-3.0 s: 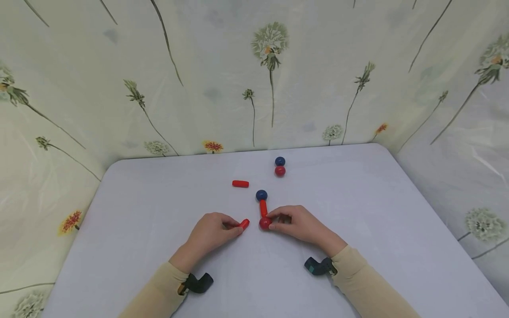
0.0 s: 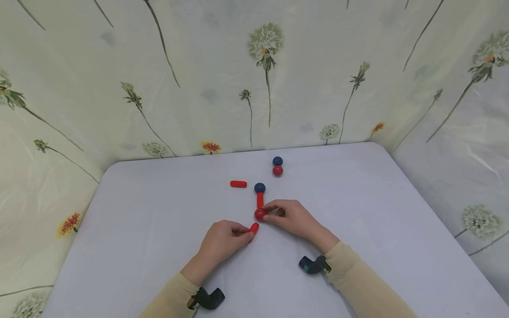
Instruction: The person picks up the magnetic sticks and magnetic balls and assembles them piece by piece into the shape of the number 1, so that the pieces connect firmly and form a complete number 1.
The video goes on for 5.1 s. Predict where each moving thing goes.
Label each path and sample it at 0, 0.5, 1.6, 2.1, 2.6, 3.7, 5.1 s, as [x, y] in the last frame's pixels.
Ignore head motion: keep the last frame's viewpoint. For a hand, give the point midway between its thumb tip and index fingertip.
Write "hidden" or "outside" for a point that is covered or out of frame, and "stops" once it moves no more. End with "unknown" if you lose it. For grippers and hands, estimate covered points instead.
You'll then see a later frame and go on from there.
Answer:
left hand: [262, 230] [263, 229] [265, 229] [268, 229] [269, 230] [271, 230] [260, 203]

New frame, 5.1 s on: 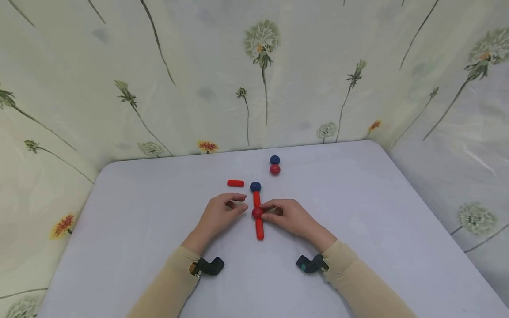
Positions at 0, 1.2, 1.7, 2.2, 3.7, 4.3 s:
left hand: [257, 202] [264, 210] stops
right hand: [270, 211] [271, 211] [270, 211] [271, 211] [286, 169] [285, 169]

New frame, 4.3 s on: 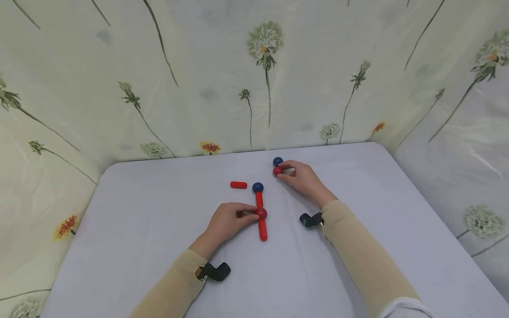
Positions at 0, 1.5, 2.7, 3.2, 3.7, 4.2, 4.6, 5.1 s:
red magnetic ball: [278, 171] [285, 196] [285, 217] [283, 226] [278, 235] [273, 241] [271, 244] [268, 246]
right hand: [287, 171] [294, 195] [296, 215] [293, 223] [289, 232] [285, 238] [282, 240] [279, 242]

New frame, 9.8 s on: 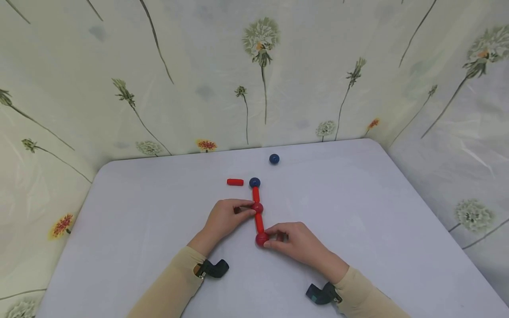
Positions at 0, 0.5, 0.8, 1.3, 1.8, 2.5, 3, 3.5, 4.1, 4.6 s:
red magnetic stick: [235, 182] [235, 182] [235, 182] [235, 182] [235, 182] [235, 182] [235, 182] [235, 182] [236, 184] [234, 193]
left hand: [264, 206] [264, 205] [264, 204] [264, 203] [264, 202] [250, 194] [241, 182] [242, 180] [243, 183] [242, 194]

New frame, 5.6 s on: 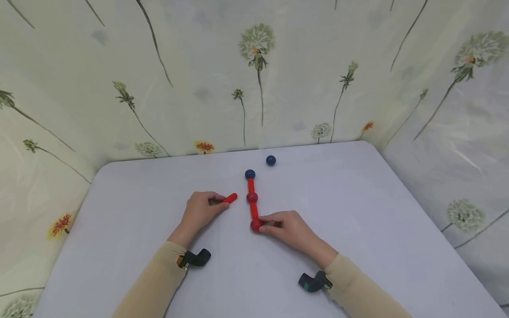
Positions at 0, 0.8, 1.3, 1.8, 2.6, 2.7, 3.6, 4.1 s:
red magnetic stick: [230, 199] [228, 205] [229, 212] [228, 213] [235, 223] [236, 224] [243, 236] [249, 238]
left hand: [238, 200] [236, 207] [237, 213] [238, 214] [243, 225] [244, 225] [251, 236] [256, 238]

